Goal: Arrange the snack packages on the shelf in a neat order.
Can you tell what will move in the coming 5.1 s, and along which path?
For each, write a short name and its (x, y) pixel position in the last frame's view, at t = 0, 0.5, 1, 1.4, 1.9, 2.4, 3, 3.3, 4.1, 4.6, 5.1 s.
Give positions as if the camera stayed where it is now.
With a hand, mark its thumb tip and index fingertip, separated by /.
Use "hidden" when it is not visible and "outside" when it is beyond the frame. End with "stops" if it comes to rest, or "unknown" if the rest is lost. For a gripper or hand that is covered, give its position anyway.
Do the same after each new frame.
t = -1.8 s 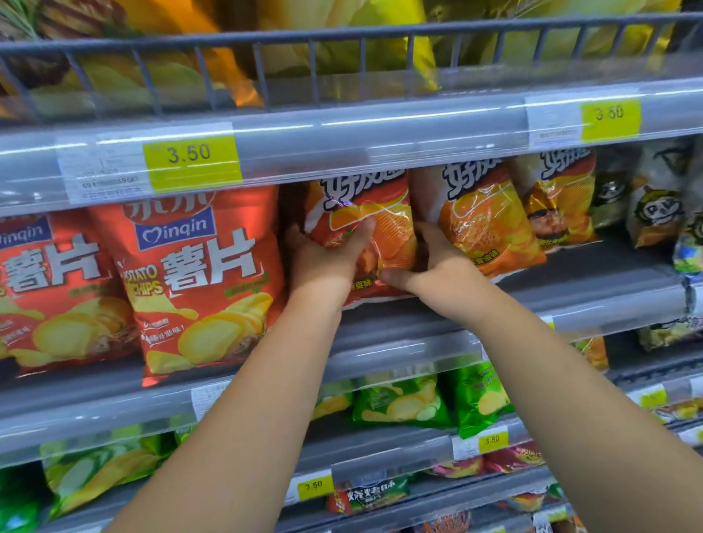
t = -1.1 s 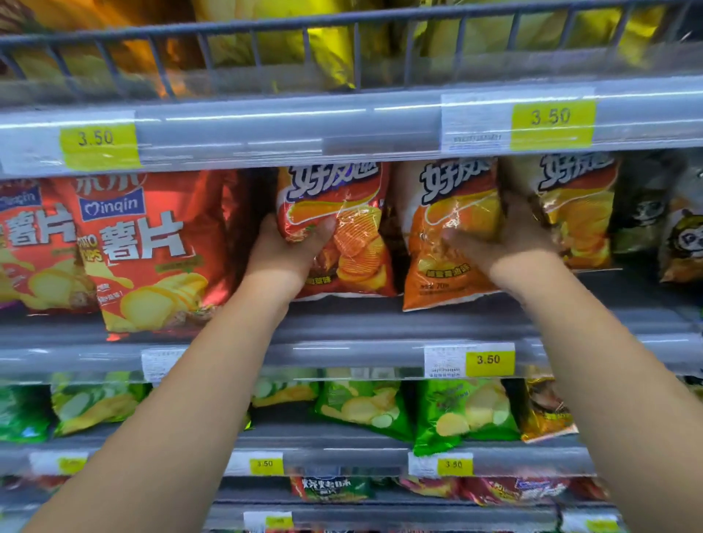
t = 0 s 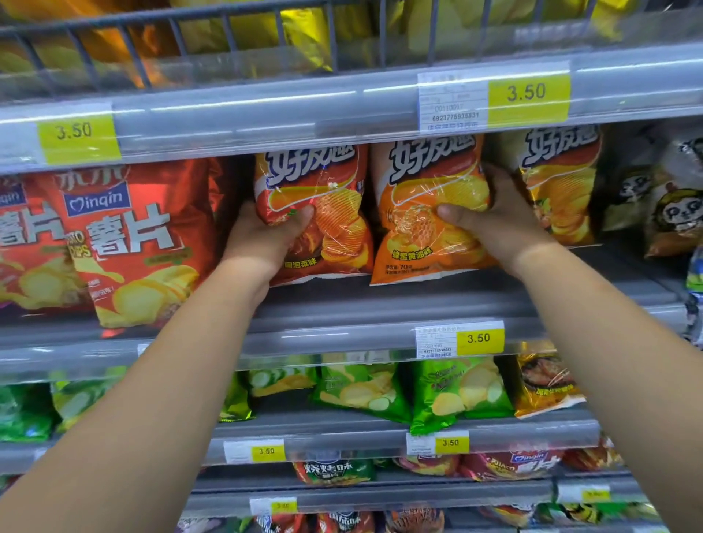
left hand: (310, 204)/(285, 196) (299, 197)/(276, 194) (333, 230)/(289, 191) (350, 262)/(350, 246) (396, 252)/(386, 214) (467, 205)/(363, 184) (462, 217)/(375, 168) (460, 220)/(374, 171) (467, 215)/(376, 172) (486, 231)/(465, 201) (486, 239)/(490, 236)
right hand: (435, 207)/(473, 164) (428, 207)/(461, 162) (427, 228)/(456, 185) (406, 243)/(399, 213) (436, 185)/(440, 183) (530, 196)/(599, 154) (526, 206)/(623, 142) (534, 192)/(631, 130) (528, 185)/(616, 141) (536, 211)/(540, 196) (546, 216)/(541, 217)

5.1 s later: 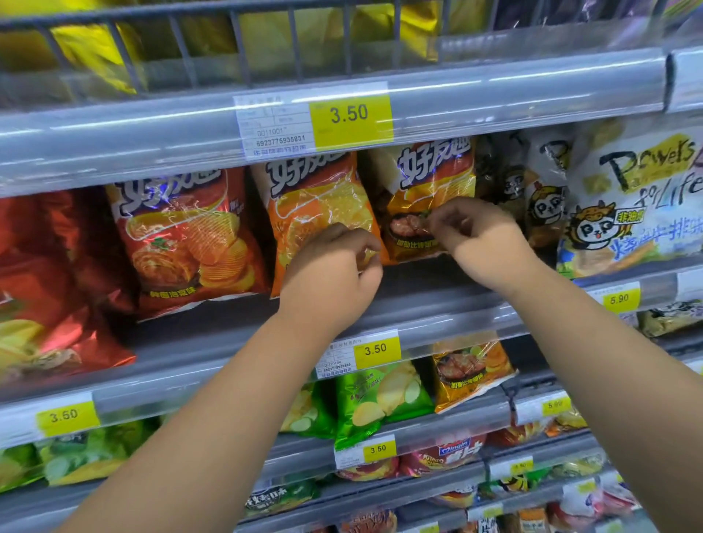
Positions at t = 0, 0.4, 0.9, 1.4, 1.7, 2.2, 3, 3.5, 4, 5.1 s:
white and blue Powers snack bag: (637, 196) (637, 196) (637, 196) (637, 196) (637, 196) (637, 196) (637, 196) (637, 196) (604, 193) (604, 197)
left hand: (374, 249)/(380, 245) (366, 235)/(377, 240) (442, 247)/(425, 219) (447, 247)/(437, 227) (460, 243)/(445, 225) (459, 242)/(454, 229) (484, 232)/(496, 215) (617, 244)/(595, 187) (662, 232)/(633, 172) (701, 190)/(682, 138)
right hand: (432, 220)/(427, 221) (415, 219)/(409, 222) (441, 187)/(445, 187) (451, 185)/(470, 166) (449, 152)/(451, 157) (442, 201)/(454, 186) (539, 239)/(536, 205) (663, 248)/(667, 215) (650, 236)/(680, 172) outside

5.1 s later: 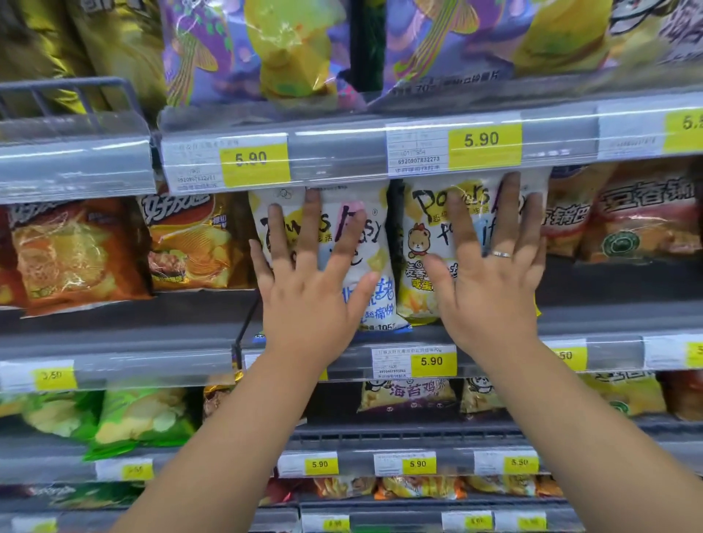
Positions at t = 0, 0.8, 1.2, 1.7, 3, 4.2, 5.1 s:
orange rice crust snack bag: (643, 211) (643, 211) (643, 211) (643, 211) (648, 207) (671, 212) (687, 219)
left hand: (373, 266)/(351, 210) (369, 307)/(363, 304) (389, 307)/(385, 304) (619, 311)/(606, 277) (601, 210)/(586, 201) (638, 186)/(591, 187) (667, 174)/(598, 188)
right hand: (426, 248)/(457, 189) (448, 290)/(463, 282) (453, 299)/(458, 285) (619, 291)/(625, 270) (643, 213)/(658, 211) (678, 223)/(684, 225) (694, 240)/outside

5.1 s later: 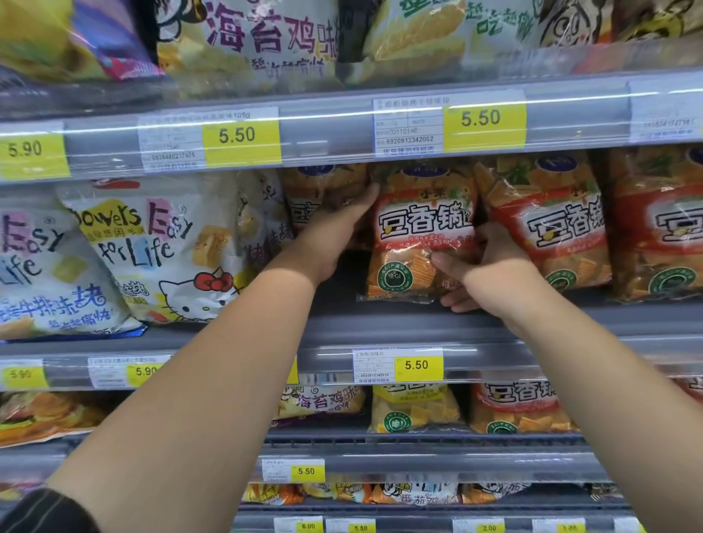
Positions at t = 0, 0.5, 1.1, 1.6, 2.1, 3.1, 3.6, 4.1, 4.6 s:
orange rice crust snack bag: (422, 231) (423, 230) (402, 222) (394, 219) (408, 218) (404, 221) stops
orange rice crust snack bag: (549, 223) (549, 223) (549, 223) (537, 226) (524, 223) (530, 216) (536, 217) (554, 212) (533, 217)
left hand: (395, 184)/(378, 195) (355, 192)/(361, 188) (415, 232)/(374, 216) (402, 238)/(376, 212) (414, 235)/(399, 202) (406, 238)/(398, 206) (406, 235)/(353, 204) (591, 270)/(577, 226) (606, 224)/(540, 157)
right hand: (433, 252)/(468, 230) (438, 252)/(470, 229) (418, 254)/(439, 227) (513, 267)/(556, 220) (500, 251)/(576, 186) (513, 244)/(583, 165) (520, 267)/(570, 203) (658, 275)/(699, 236) (656, 259)/(693, 179)

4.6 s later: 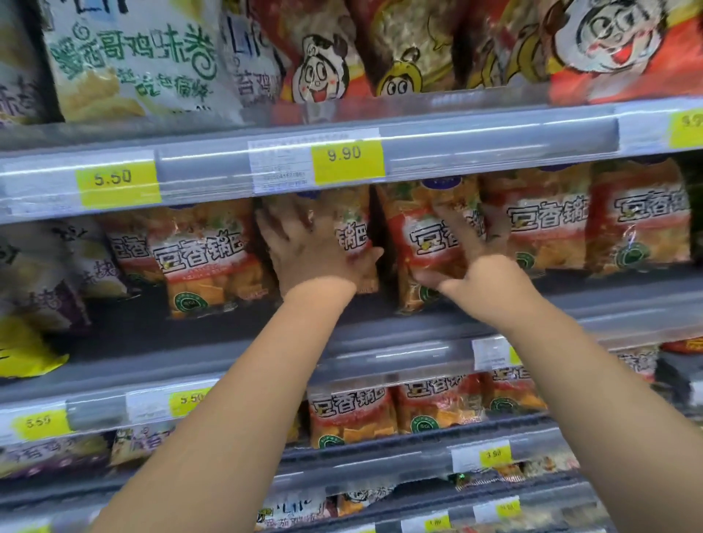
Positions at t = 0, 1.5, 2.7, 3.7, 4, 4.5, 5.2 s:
orange rice crust snack bag: (434, 240) (431, 236) (441, 231) (456, 236) stops
orange rice crust snack bag: (538, 218) (538, 218) (538, 218) (544, 218) (555, 213) (562, 218) (572, 216)
orange rice crust snack bag: (640, 214) (640, 214) (640, 214) (640, 214) (640, 214) (623, 221) (630, 218)
left hand: (377, 245)/(317, 187) (369, 278)/(363, 269) (439, 254)/(385, 208) (550, 215)/(489, 197) (561, 225)/(510, 185) (575, 237)/(553, 184) (575, 238)/(554, 183)
right hand: (416, 273)/(433, 202) (432, 266)/(434, 259) (466, 254)/(477, 200) (572, 235)/(597, 167) (598, 225)/(593, 186) (622, 247)/(665, 167) (625, 246)/(690, 170)

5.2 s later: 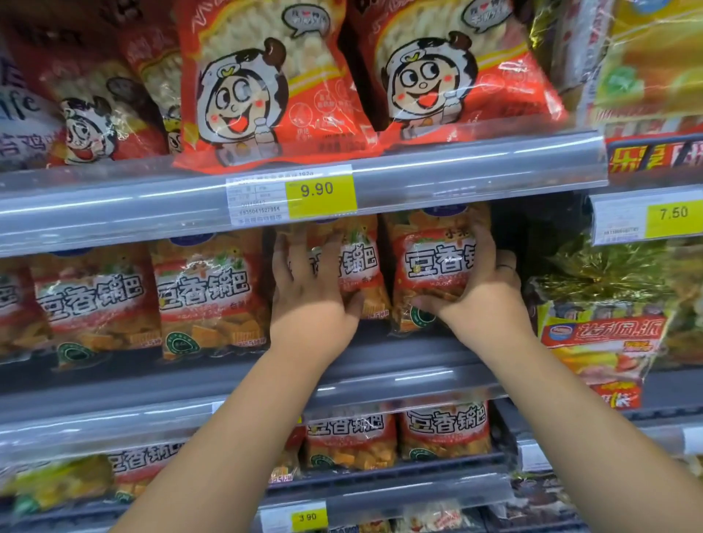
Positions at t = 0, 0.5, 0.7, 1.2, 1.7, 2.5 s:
orange rice crust snack bag: (439, 266) (440, 261) (439, 264) (435, 256) stops
left hand: (360, 290)/(332, 233) (422, 302)/(397, 248) (438, 301)/(395, 243) (423, 299)/(391, 236) (373, 301)/(372, 263) (332, 311)/(331, 278)
right hand: (413, 299)/(476, 218) (419, 292)/(489, 221) (436, 266)/(481, 228) (435, 282)/(475, 213) (436, 275)/(473, 211) (415, 299)/(417, 266)

